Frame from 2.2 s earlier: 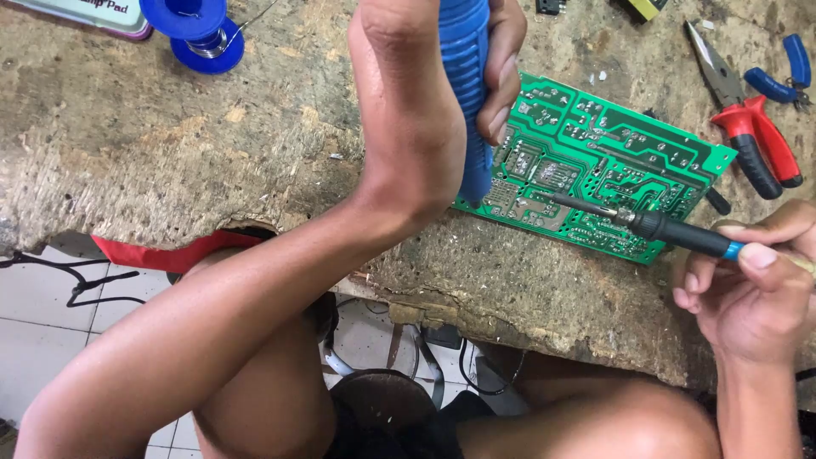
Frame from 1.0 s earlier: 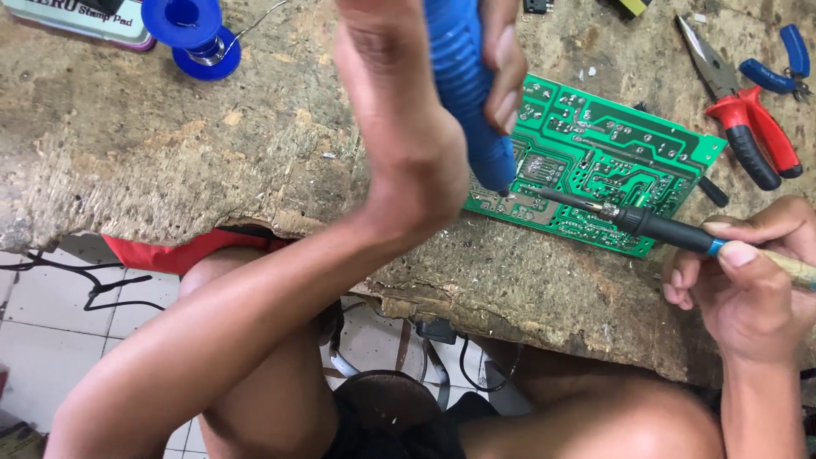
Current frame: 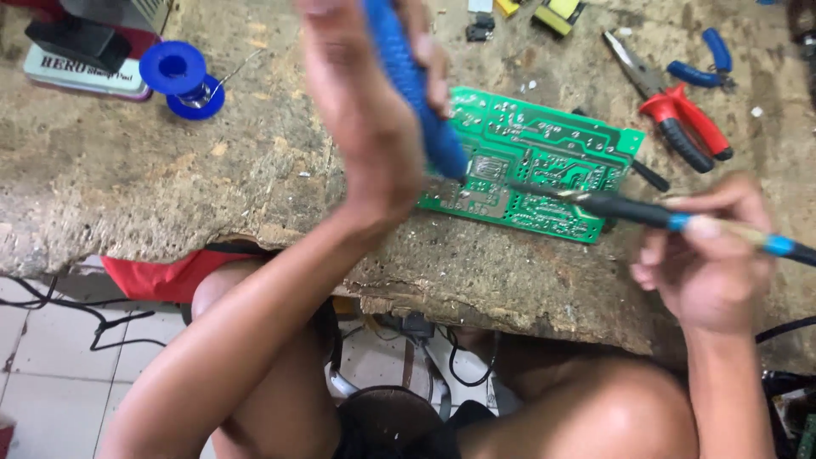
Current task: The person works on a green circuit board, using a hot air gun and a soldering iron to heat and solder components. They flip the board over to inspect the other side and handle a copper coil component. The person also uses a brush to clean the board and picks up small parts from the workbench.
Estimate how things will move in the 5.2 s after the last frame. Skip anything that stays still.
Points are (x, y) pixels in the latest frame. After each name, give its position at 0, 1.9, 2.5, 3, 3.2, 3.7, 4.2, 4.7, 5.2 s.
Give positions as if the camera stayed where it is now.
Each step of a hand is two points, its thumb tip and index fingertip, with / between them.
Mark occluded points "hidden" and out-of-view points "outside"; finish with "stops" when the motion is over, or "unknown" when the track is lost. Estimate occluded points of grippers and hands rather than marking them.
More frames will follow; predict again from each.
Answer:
green and tan circuit board: (523, 166) (499, 167) (507, 169) (515, 172) (518, 168) (515, 157) (578, 76) (567, 144) (421, 208)
blue desoldering pump: (402, 70) (380, 28) (408, 30) (385, 44) (369, 44) (342, 82) (325, 101) stops
soldering iron: (650, 215) hidden outside hidden hidden hidden hidden hidden hidden
copper toroid coil: hidden hidden hidden hidden hidden hidden (511, 41) (519, 96) (450, 154)
left hand: (325, 12)/(391, 19) (421, 95)/(419, 80) (441, 94)/(443, 77) (433, 95)/(431, 85) (424, 104)/(431, 79) (373, 100)/(384, 63) (456, 117)/(432, 12) (512, 131)/(488, 57) (437, 178)/(435, 130)
right hand: (691, 224)/(688, 214) outside outside outside (597, 188)/(618, 98) (515, 241)/(554, 91) (559, 180)/(511, 63) (634, 206)/(500, 120) (612, 204)/(612, 190)

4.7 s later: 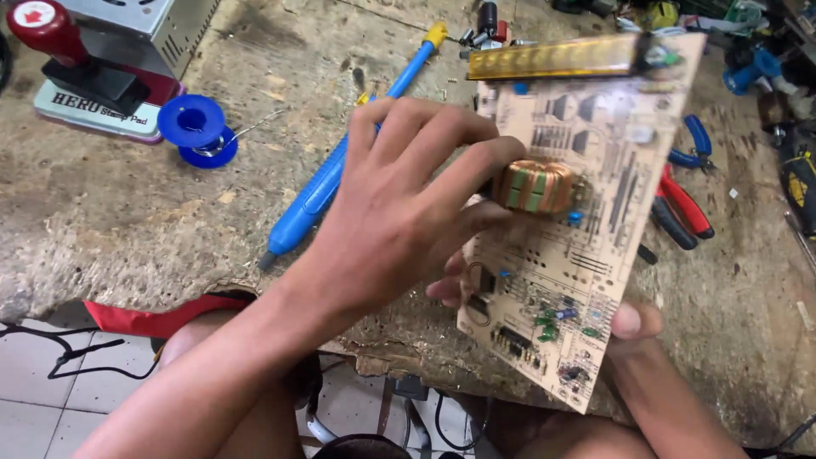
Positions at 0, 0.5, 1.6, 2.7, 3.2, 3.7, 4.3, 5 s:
green and tan circuit board: (567, 217) (421, 257) (405, 258) (409, 256) (410, 255) (408, 254) (405, 255) (397, 257)
thin green-handled screwdriver: (590, 281) (590, 281) (525, 258) (522, 257) (518, 259) (517, 261) (507, 265) (504, 267)
copper toroid coil: (535, 186) (456, 214) (446, 220) (449, 220) (448, 219) (447, 220) stops
left hand: (524, 213)/(508, 148) (442, 235)/(444, 191) (416, 214)/(444, 203) (395, 203)/(446, 206) (380, 204)/(447, 204) (416, 214)/(441, 212) (394, 198)/(447, 204) (404, 206)/(451, 199)
right hand: (647, 315)/(511, 198) (603, 268)/(603, 254) (533, 272)/(520, 255) (539, 266)/(522, 256) (528, 270)/(515, 253) (521, 272)/(512, 261) (507, 267)/(499, 271) (506, 276)/(504, 280)

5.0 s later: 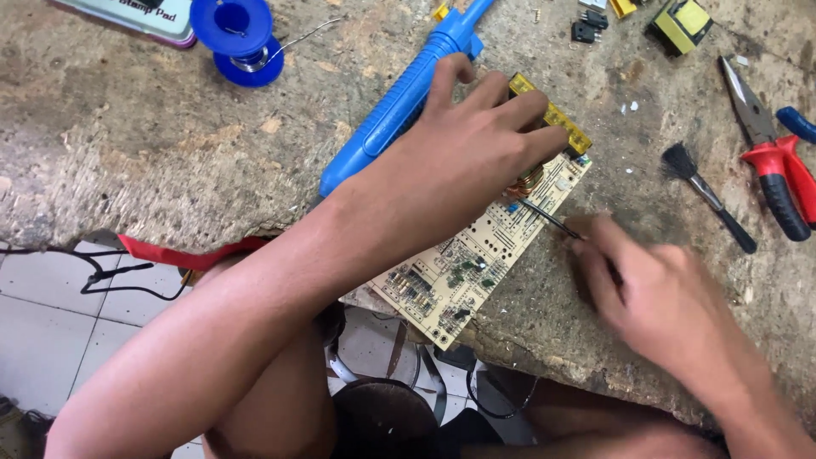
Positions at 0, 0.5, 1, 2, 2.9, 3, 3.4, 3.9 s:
green and tan circuit board: (465, 217) (467, 216) (465, 215) (473, 219) (469, 243) (475, 239) (465, 227) (463, 221)
thin green-handled screwdriver: (580, 238) (567, 235) (568, 230) (643, 177) (686, 201) stops
copper toroid coil: (527, 180) (527, 181) (527, 176) (539, 186) (546, 203) (548, 192) (538, 192) (523, 201)
left hand: (481, 154)/(545, 151) (486, 158)/(545, 151) (500, 155)/(545, 149) (528, 197)/(553, 189) (530, 170)/(577, 191) (546, 177)/(574, 176) (514, 165)/(547, 177) (484, 160)/(529, 188)
right hand: (584, 250)/(577, 254) (573, 263)/(569, 236) (584, 257)/(571, 224) (631, 231)/(651, 193) (563, 250)/(555, 229) (574, 253)/(563, 232) (559, 254)/(549, 218) (544, 237)/(543, 220)

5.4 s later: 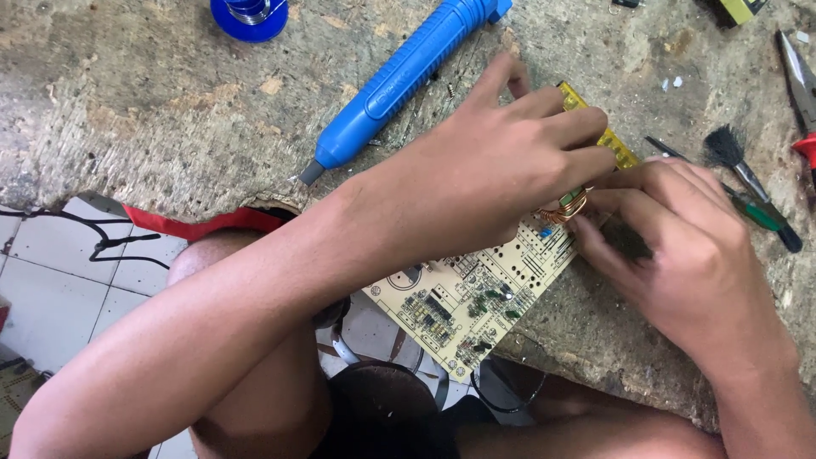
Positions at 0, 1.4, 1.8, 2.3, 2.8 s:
green and tan circuit board: (491, 236) (488, 225) (482, 223) stops
left hand: (524, 152)/(575, 180) (559, 173)/(582, 179) (514, 144)/(575, 179) (517, 147)/(570, 172) (523, 152)/(584, 165)
right hand: (572, 220)/(596, 203) (583, 208)/(599, 210) (576, 200)/(597, 199) (572, 205)/(591, 200) (570, 205)/(592, 205)

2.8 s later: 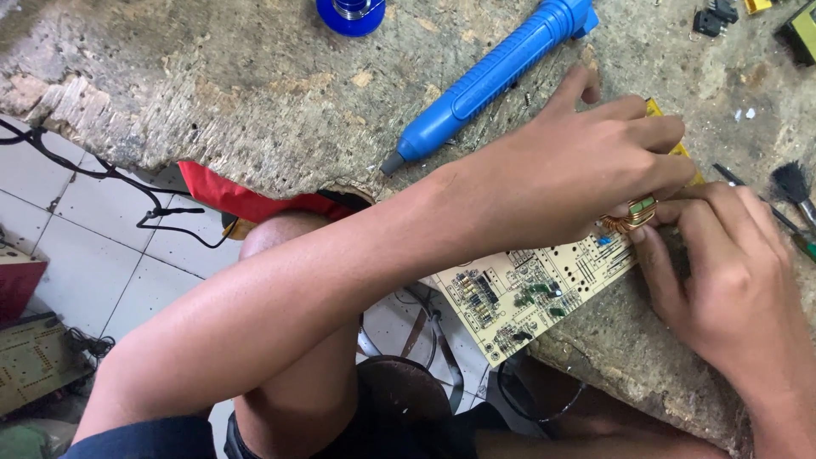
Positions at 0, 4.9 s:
green and tan circuit board: (548, 232) outside
copper toroid coil: (632, 213) outside
left hand: (606, 168)/(669, 187) outside
right hand: (642, 225)/(663, 227) outside

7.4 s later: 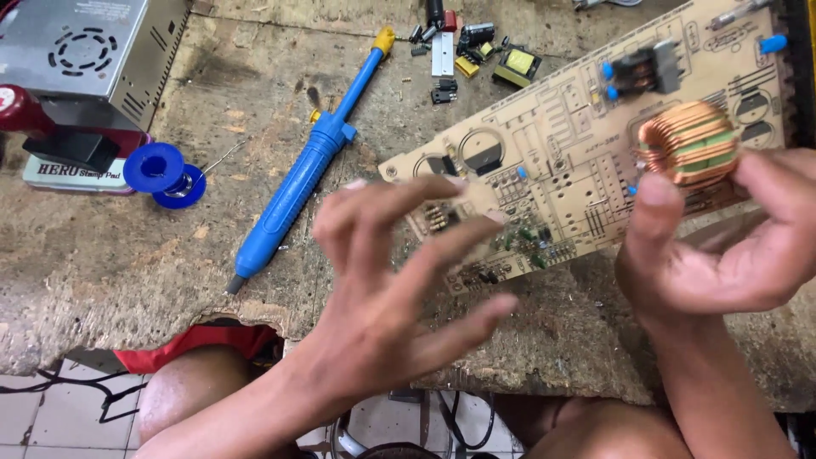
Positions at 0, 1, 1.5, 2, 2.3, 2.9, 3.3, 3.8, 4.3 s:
green and tan circuit board: (593, 147) (493, 193) (495, 200) (480, 219) (473, 223) (478, 214) (498, 205) (512, 219) (535, 214)
copper toroid coil: (689, 145) (517, 227) (514, 221) (531, 218) (527, 219) (535, 219) (548, 211) (566, 212) (570, 213)
left hand: (517, 306)/(485, 220) (438, 249)/(425, 204) (444, 238)/(424, 209) (450, 253)/(445, 217) (424, 233)/(438, 178) (403, 224)/(426, 138) (409, 228)/(423, 159) (416, 238)/(417, 177) (424, 223)/(398, 161)
right hand: (663, 189)/(731, 164) (507, 228)/(556, 217) (519, 252)/(553, 203) (524, 238)/(561, 207) (513, 240)/(555, 198) (530, 237)/(565, 200) (537, 214)/(577, 190) (571, 210)/(592, 186) (562, 247)/(599, 178)

